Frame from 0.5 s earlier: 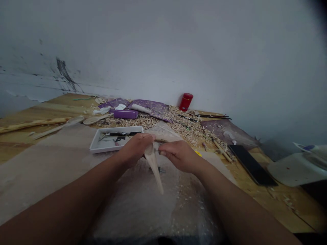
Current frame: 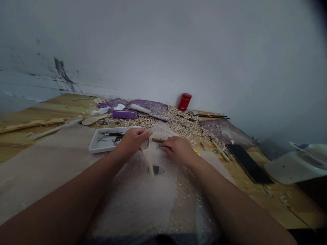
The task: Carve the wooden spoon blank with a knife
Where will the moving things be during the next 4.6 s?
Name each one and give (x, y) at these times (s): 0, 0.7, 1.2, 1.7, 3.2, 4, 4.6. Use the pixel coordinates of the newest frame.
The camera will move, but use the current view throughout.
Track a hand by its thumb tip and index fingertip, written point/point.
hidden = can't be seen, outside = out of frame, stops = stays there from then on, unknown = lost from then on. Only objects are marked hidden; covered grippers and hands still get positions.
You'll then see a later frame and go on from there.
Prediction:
wooden spoon blank: (148, 155) (156, 143) (150, 145) (151, 144) (170, 149) (150, 139) (147, 138)
yellow utility knife: (179, 149) (189, 151) (189, 151) (189, 151) (189, 151) (171, 139) (166, 133)
left hand: (151, 133)/(148, 140) (163, 144)/(161, 144) (159, 142)/(153, 149) (158, 144)/(152, 153) (174, 150)/(172, 157) (158, 145)/(156, 146) (154, 143)/(151, 141)
right hand: (164, 148)/(164, 149) (156, 153)/(156, 153) unknown

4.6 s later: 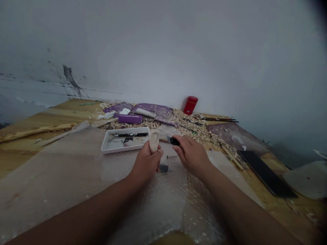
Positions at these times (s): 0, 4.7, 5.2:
wooden spoon blank: (154, 145) (155, 147) (148, 143)
yellow utility knife: (179, 144) (183, 166) (171, 156)
left hand: (163, 151)/(159, 149) (164, 151)/(160, 156) (159, 146)/(157, 154)

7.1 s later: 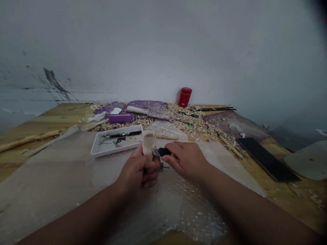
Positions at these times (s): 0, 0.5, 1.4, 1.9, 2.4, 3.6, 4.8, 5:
wooden spoon blank: (149, 148) (150, 150) (148, 155) (148, 155) (150, 158) (150, 158) (149, 144) (150, 146)
yellow utility knife: (170, 154) (173, 146) (165, 159) (165, 154) (176, 141) (193, 124) (167, 161) (165, 163)
left hand: (154, 166)/(152, 153) (152, 149)/(157, 155) (145, 141)/(154, 161) (145, 141)/(151, 163) (150, 145)/(156, 167) (153, 145)/(154, 168) (145, 137)/(155, 142) (147, 138)/(154, 145)
right hand: (163, 159)/(168, 155) (167, 151)/(170, 151) (159, 166)/(166, 158) (160, 160)/(167, 154) (172, 144)/(176, 143) (185, 128)/(185, 129) (157, 171)/(163, 161) (156, 170)/(162, 162)

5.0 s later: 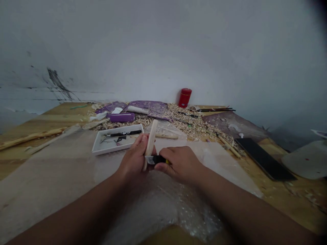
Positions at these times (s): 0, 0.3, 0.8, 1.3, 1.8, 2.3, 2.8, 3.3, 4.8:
wooden spoon blank: (150, 144) (150, 144) (150, 146) (150, 147) (157, 154) (152, 149) (157, 159) (158, 148) (162, 148)
yellow utility knife: (165, 161) (164, 159) (165, 159) (167, 158) (184, 130) (166, 161) (189, 127) (174, 145) (182, 134)
left hand: (147, 136)/(154, 143) (148, 138)/(153, 143) (151, 140)/(151, 145) (151, 140)/(150, 147) (155, 144)/(153, 153) (153, 143)/(155, 149) (157, 145)/(157, 161) (161, 174)/(162, 146) (164, 151)/(167, 155)
right hand: (156, 167)/(162, 160) (158, 162)/(166, 156) (156, 166)/(165, 160) (161, 159)/(169, 156) (177, 134)/(181, 138) (158, 166)/(165, 161) (181, 130)/(185, 134) (167, 148)/(171, 148) (175, 135)/(181, 138)

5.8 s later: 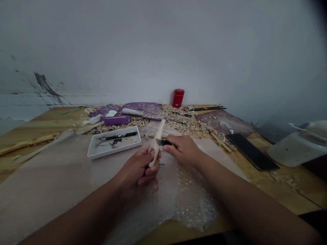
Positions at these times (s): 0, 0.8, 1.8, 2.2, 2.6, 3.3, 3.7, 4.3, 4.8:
wooden spoon blank: (156, 144) (155, 143) (155, 143) (156, 145) (155, 143) (154, 143) (154, 143) (159, 151) (159, 151)
yellow utility knife: (169, 144) (169, 149) (168, 150) (170, 143) (169, 147) (170, 149) (169, 149) (174, 136) (174, 135)
left hand: (157, 150)/(160, 156) (156, 151)/(158, 158) (157, 152)/(158, 160) (159, 153)/(160, 161) (158, 151)/(157, 160) (159, 152)/(157, 161) (158, 152)/(157, 161) (161, 155)/(161, 165) (159, 156)/(160, 166)
right hand: (162, 149)/(166, 148) (162, 152)/(167, 151) (163, 152)/(167, 151) (163, 149)/(167, 149) (164, 152)/(168, 150) (164, 151)/(168, 151) (163, 152)/(168, 151) (166, 142)/(169, 143) (167, 138)/(173, 140)

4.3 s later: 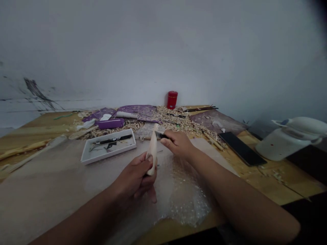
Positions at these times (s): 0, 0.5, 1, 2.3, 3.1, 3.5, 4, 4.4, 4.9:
wooden spoon blank: (152, 152) (152, 152) (157, 158) (153, 153) (152, 148) (152, 148) (145, 144) stops
yellow utility knife: (167, 137) (167, 136) (180, 122) (169, 137) (181, 122) (169, 135) (158, 155) (158, 154) (167, 136)
left hand: (154, 156)/(154, 166) (152, 157)/(153, 167) (157, 166)/(157, 178) (156, 158)/(161, 156) (155, 158)/(161, 155) (155, 166)/(160, 152) (155, 163)/(151, 147) (152, 165)/(153, 149) (154, 168)/(150, 161)
right hand: (159, 143)/(163, 144) (160, 140)/(167, 141) (177, 122)/(179, 128) (163, 138)/(170, 140) (178, 121)/(179, 126) (163, 137)/(169, 140) (151, 161)/(157, 158) (150, 159)/(158, 155) (162, 138)/(168, 140)

